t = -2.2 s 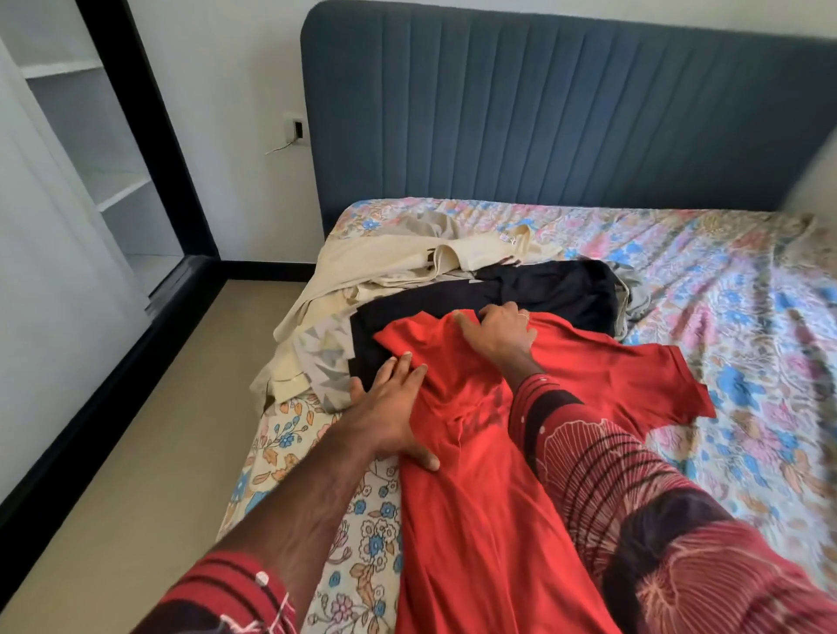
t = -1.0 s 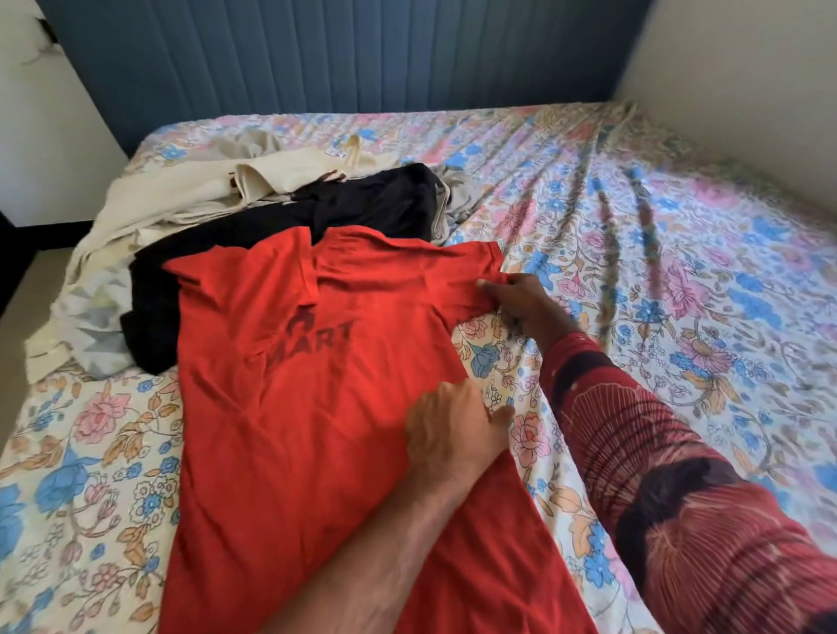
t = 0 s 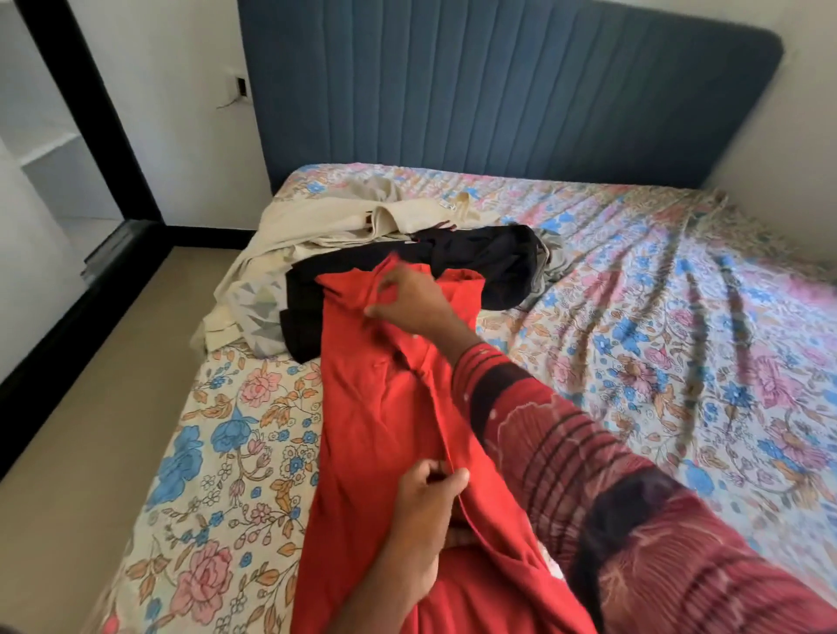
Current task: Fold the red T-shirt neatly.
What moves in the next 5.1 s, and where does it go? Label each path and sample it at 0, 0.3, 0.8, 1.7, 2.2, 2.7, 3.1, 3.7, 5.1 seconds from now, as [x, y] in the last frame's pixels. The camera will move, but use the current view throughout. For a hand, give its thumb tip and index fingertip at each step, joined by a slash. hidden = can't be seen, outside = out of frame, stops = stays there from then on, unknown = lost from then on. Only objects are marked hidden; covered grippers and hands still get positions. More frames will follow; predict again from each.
red T-shirt: [399, 431] [398, 439] [412, 474] [411, 508] [403, 498] [399, 432] [400, 441] [401, 446] [418, 442]
left hand: [468, 479]/[465, 480] [479, 517]/[473, 509] [459, 513]/[462, 508] outside outside [319, 513]/[309, 538] [305, 526]/[293, 554] [318, 633]/[328, 559] [335, 351]/[339, 355]
right hand: [367, 308]/[378, 296] [429, 413]/[436, 414] outside outside/[523, 629] [530, 611]/[512, 629] [512, 478]/[518, 490] [530, 501]/[538, 500] [516, 600]/[510, 544] [494, 364]/[495, 359]

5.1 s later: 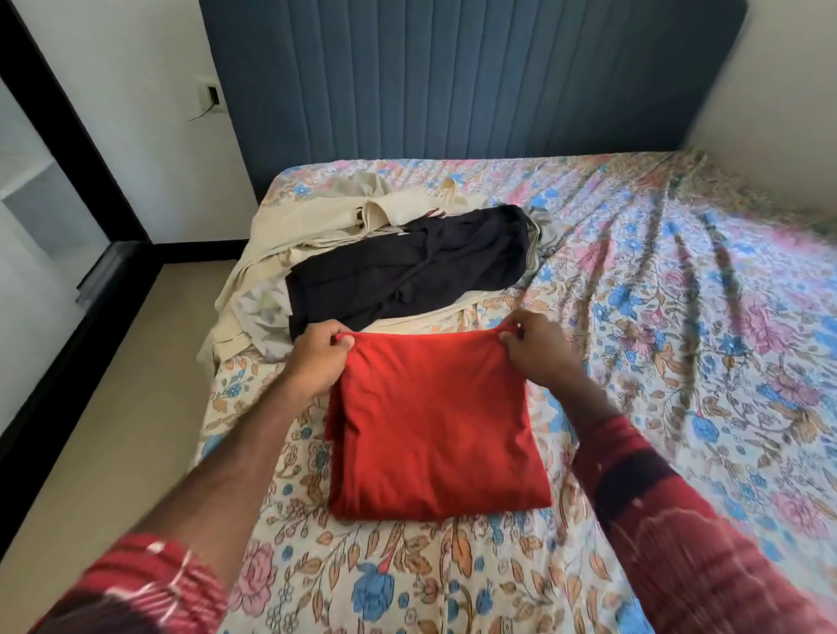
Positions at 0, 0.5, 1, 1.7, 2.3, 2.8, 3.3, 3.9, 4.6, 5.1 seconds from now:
red T-shirt: [438, 421] [439, 430] [439, 308] [427, 436] [424, 457] outside outside [699, 590] outside [776, 598]
left hand: [349, 345]/[354, 348] [372, 380]/[361, 371] [344, 352]/[354, 336] [366, 412]/[349, 432] [359, 460]/[361, 437] [643, 550]/[682, 503] [767, 609]/[781, 547] [576, 509]/[634, 458] outside outside/[789, 605]
right hand: [501, 341]/[501, 336] [484, 368]/[488, 371] [521, 397]/[523, 382] [488, 438]/[504, 445] [482, 431]/[484, 436] outside outside [831, 615]/[818, 560] outside/[753, 608] [790, 616]/[801, 624]

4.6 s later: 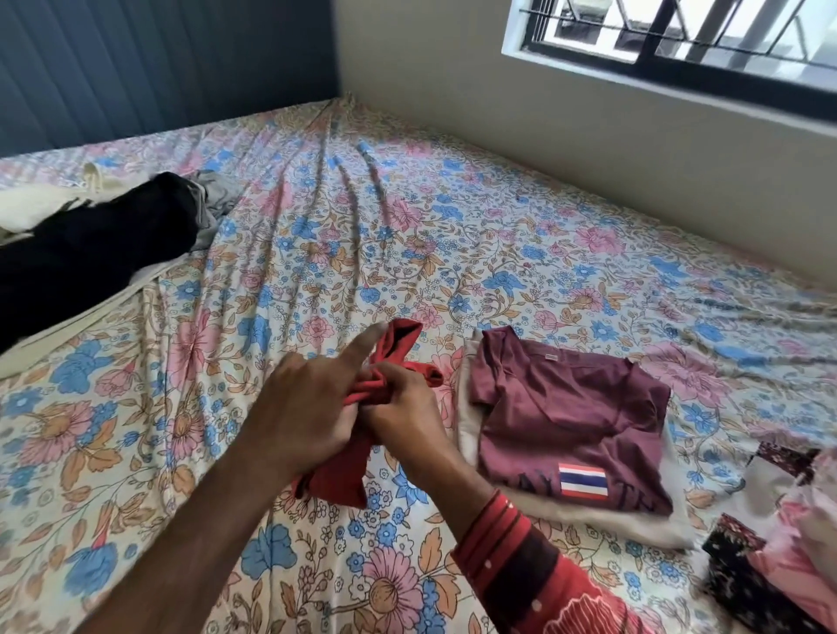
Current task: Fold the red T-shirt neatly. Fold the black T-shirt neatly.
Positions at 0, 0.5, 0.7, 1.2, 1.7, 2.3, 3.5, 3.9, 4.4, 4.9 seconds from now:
red T-shirt: [366, 405] [314, 357] [357, 342] [585, 385] [550, 406] [550, 406] hidden hidden hidden hidden
black T-shirt: [85, 255] [85, 255] [85, 255] [85, 255] [85, 255] [85, 255] [89, 314] [95, 376] [13, 433] [59, 457]
left hand: [361, 401]/[379, 319] [348, 353]/[359, 363] [377, 348]/[369, 334] [501, 344]/[476, 334] [468, 378]/[458, 370] [79, 312]/[69, 328] [24, 320]/outside [3, 454]/[2, 412] [98, 383]/[73, 414] [54, 404]/[75, 387]
right hand: [361, 407]/[353, 378] [346, 366]/[348, 366] [392, 343]/[405, 359] [661, 351]/[657, 354] [592, 346]/[625, 333] [164, 307]/[178, 308] [102, 399]/[106, 403] [125, 354]/[152, 295] [84, 451]/[103, 457] [133, 376]/[101, 361]

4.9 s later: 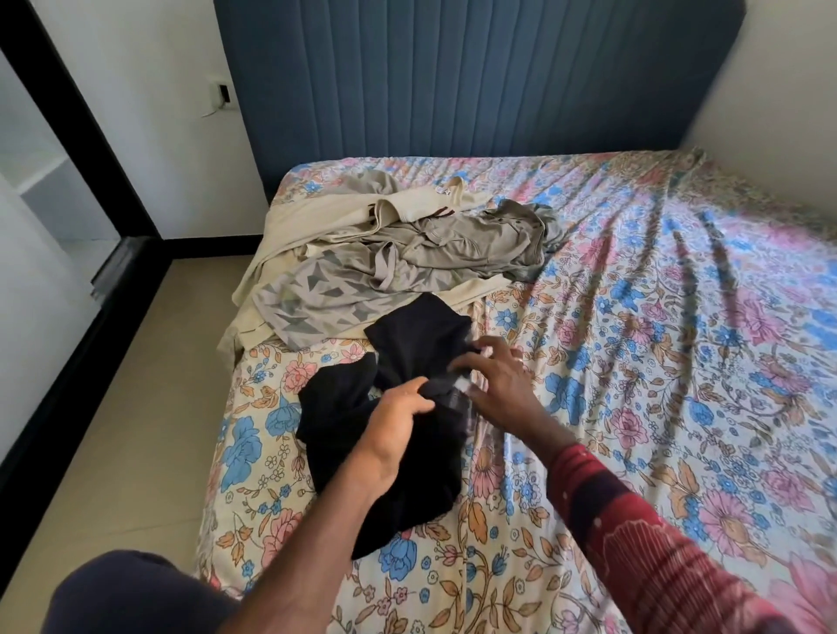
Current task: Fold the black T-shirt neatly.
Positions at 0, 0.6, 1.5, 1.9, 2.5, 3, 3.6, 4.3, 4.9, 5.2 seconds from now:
black T-shirt: [392, 425] [388, 295] [360, 305] [347, 255] [352, 158] [462, 196] [616, 262] [457, 412] [434, 413] [438, 413]
left hand: [434, 402]/[454, 397] [268, 224]/[280, 217] [295, 77]/[291, 74] [340, 88]/[320, 75] outside outside unknown
right hand: [464, 389]/[450, 365] [449, 159]/[438, 147] [328, 120]/[336, 122] [330, 74]/[317, 28] outside outside unknown

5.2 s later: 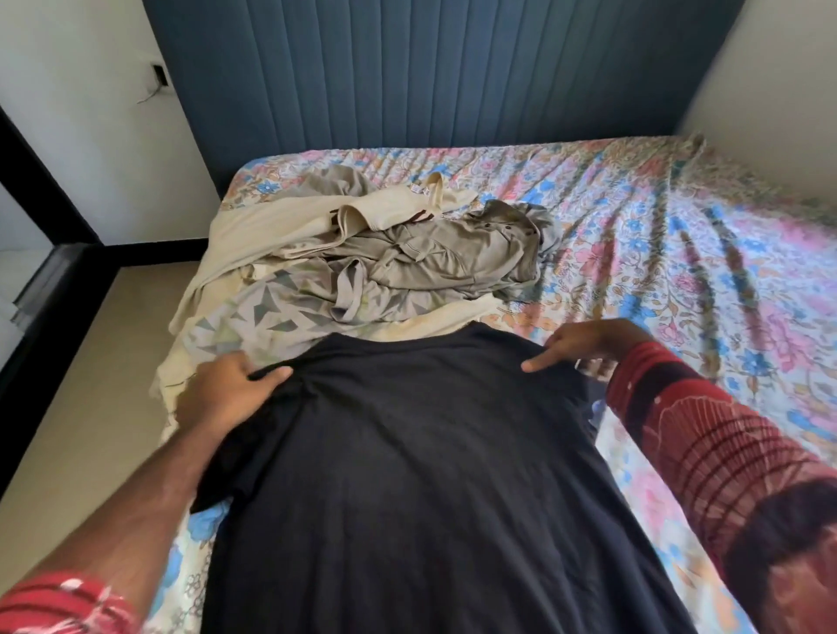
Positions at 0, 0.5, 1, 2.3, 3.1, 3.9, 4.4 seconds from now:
black T-shirt: [425, 503] [436, 530] [426, 540] outside outside [438, 535] [431, 596]
left hand: [284, 370]/[251, 388] [237, 407]/[213, 431] [204, 415]/[188, 427] outside outside outside outside
right hand: [523, 368]/[547, 372] [599, 351]/[608, 378] [593, 367]/[620, 370] outside outside/[572, 609] [195, 465]/[199, 415] [361, 362]/[345, 360]

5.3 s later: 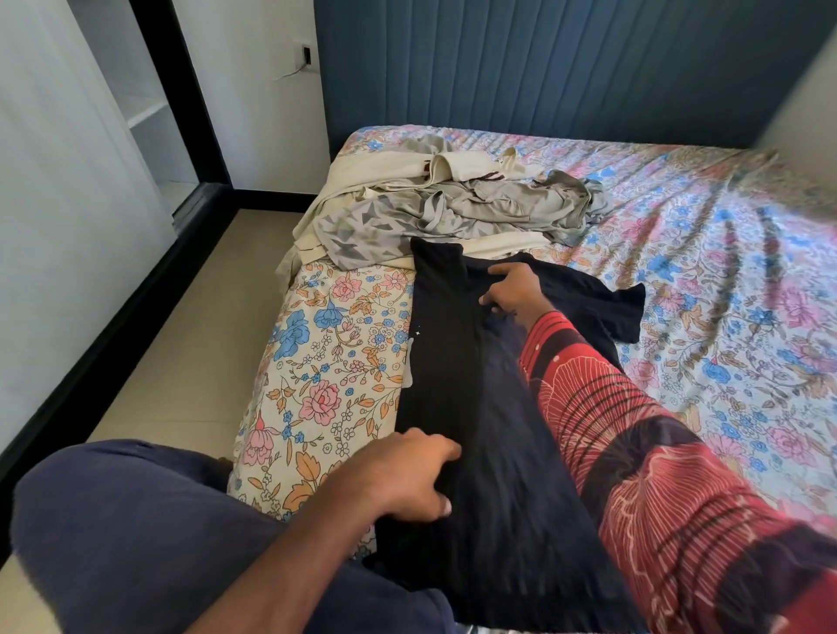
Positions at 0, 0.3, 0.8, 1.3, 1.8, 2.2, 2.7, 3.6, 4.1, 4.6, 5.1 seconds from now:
black T-shirt: [497, 412] [494, 409] [474, 393] [503, 400] [513, 402] [508, 402] [488, 395] [479, 410] [479, 410] [472, 393] [476, 363]
left hand: [459, 512]/[467, 454] [493, 506]/[482, 478] [490, 478]/[477, 457] [643, 475]/[663, 456] [707, 495]/[687, 488] [632, 488]/[625, 473] [537, 508]/[509, 463] [431, 488]/[414, 488] [390, 535]/[426, 520] [408, 532]/[417, 524] [411, 408]/[418, 413]
right hand: [487, 304]/[492, 276] [488, 303]/[491, 266] [408, 302]/[410, 292] [630, 307]/[646, 324] [635, 304]/[643, 305] [638, 282]/[647, 279] [504, 235]/[506, 224] [551, 365]/[532, 344] [574, 565]/[522, 543] [539, 473]/[527, 485] [550, 385]/[529, 400]

